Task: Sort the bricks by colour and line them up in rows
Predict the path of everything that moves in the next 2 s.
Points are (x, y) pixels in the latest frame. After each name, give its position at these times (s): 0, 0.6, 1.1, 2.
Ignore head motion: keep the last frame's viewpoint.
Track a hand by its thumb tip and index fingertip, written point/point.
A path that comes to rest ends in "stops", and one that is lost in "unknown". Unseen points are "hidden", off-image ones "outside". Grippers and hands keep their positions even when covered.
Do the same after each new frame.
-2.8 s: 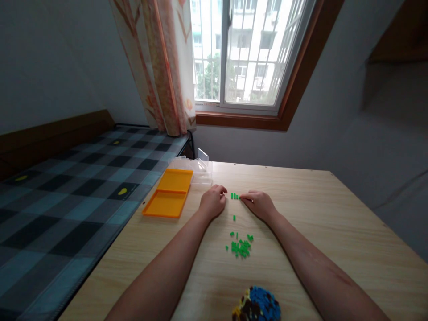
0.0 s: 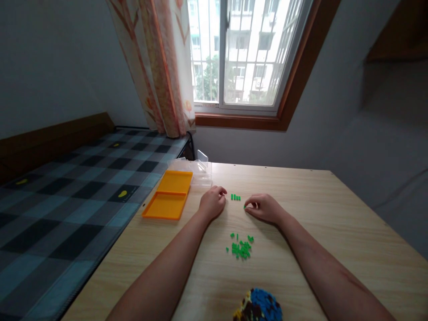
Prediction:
small green brick: (245, 208) (243, 199) stops
right hand: (248, 208)/(246, 209) (246, 199)/(242, 201) stops

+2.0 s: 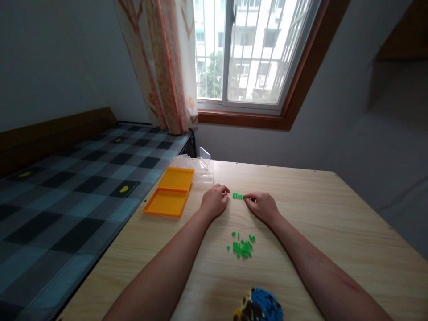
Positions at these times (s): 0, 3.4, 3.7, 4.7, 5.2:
left hand: (225, 195)/(229, 194) (236, 227)/(227, 220) (236, 233)/(228, 222) stops
right hand: (246, 198)/(243, 198) (289, 247)/(289, 245) (244, 243)/(247, 242) (246, 266)/(250, 257) (243, 265)/(242, 267)

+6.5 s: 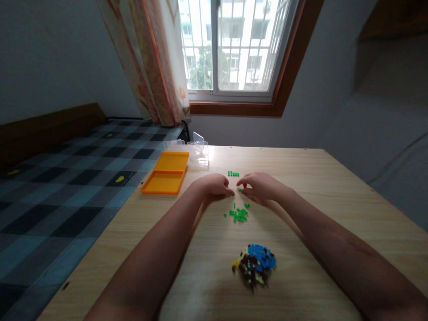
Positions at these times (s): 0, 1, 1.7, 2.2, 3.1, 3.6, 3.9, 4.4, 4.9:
left hand: (233, 194)/(223, 195) (232, 198)/(222, 197) (233, 207)/(230, 205) (229, 207)/(230, 208) (230, 208)/(225, 205) (231, 204)/(228, 201) (232, 204)/(230, 202) (232, 203)/(230, 203) (229, 201)/(230, 201)
right hand: (243, 191)/(238, 188) (245, 193)/(241, 191) (252, 198)/(245, 198) (255, 197)/(244, 196) (255, 213)/(241, 216) (253, 220)/(236, 222) (245, 222)/(240, 222) (248, 219)/(238, 220) (252, 199)/(248, 200)

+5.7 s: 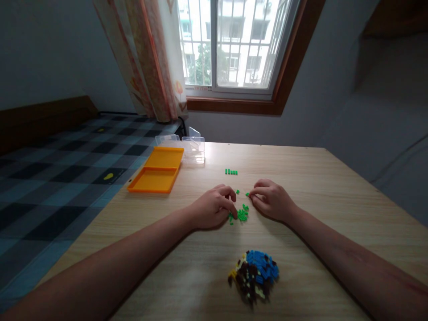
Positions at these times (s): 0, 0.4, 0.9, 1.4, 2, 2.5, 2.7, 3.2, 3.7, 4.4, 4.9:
small green brick: (247, 194) (247, 194) (249, 192) (246, 179) (239, 173) stops
left hand: (225, 210)/(239, 221) (218, 191)/(231, 197) (218, 188)/(228, 189) stops
right hand: (252, 196)/(250, 200) (253, 196)/(249, 198) (251, 192)/(249, 195) (247, 179)/(244, 181) (243, 174)/(239, 176) (242, 174)/(238, 175) stops

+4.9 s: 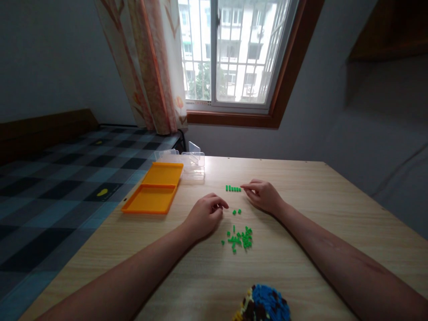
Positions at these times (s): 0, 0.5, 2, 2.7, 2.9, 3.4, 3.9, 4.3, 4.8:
small green brick: (239, 211) (239, 213) (243, 191) stops
small green brick: (235, 212) (235, 212) (235, 212) (235, 212) (235, 212) (235, 212) (235, 212) (237, 212) (247, 199)
right hand: (246, 190)/(240, 190) (243, 215)/(239, 214) (246, 191)/(242, 193) (246, 191)/(242, 193) (246, 191)/(242, 193) (246, 191)/(243, 194) (241, 201)/(237, 203) (241, 211)/(237, 214) (249, 198)/(246, 200)

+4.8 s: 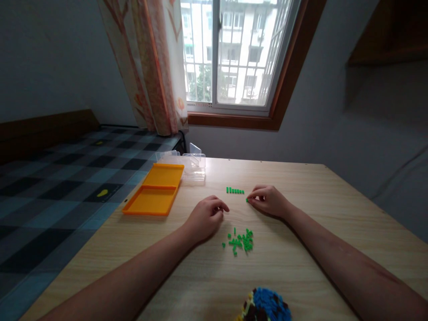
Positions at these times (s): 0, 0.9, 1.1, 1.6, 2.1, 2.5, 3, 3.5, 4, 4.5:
small green brick: (248, 201) (246, 192) stops
left hand: (219, 213)/(229, 214) (219, 213)/(229, 214) (219, 213)/(229, 214) (219, 213)/(229, 214) (219, 213)/(229, 214) (219, 213)/(229, 214) (219, 213)/(229, 215) (219, 213)/(229, 215) (225, 218)/(234, 220) (228, 221)/(236, 225)
right hand: (250, 200)/(247, 201) (249, 193)/(246, 195) (249, 193)/(246, 196) (247, 193)/(242, 194) (246, 193)/(242, 195) (249, 192)/(246, 195) (249, 192)/(246, 195) (249, 192)/(245, 194) (249, 193)/(245, 195) (255, 186)/(251, 188)

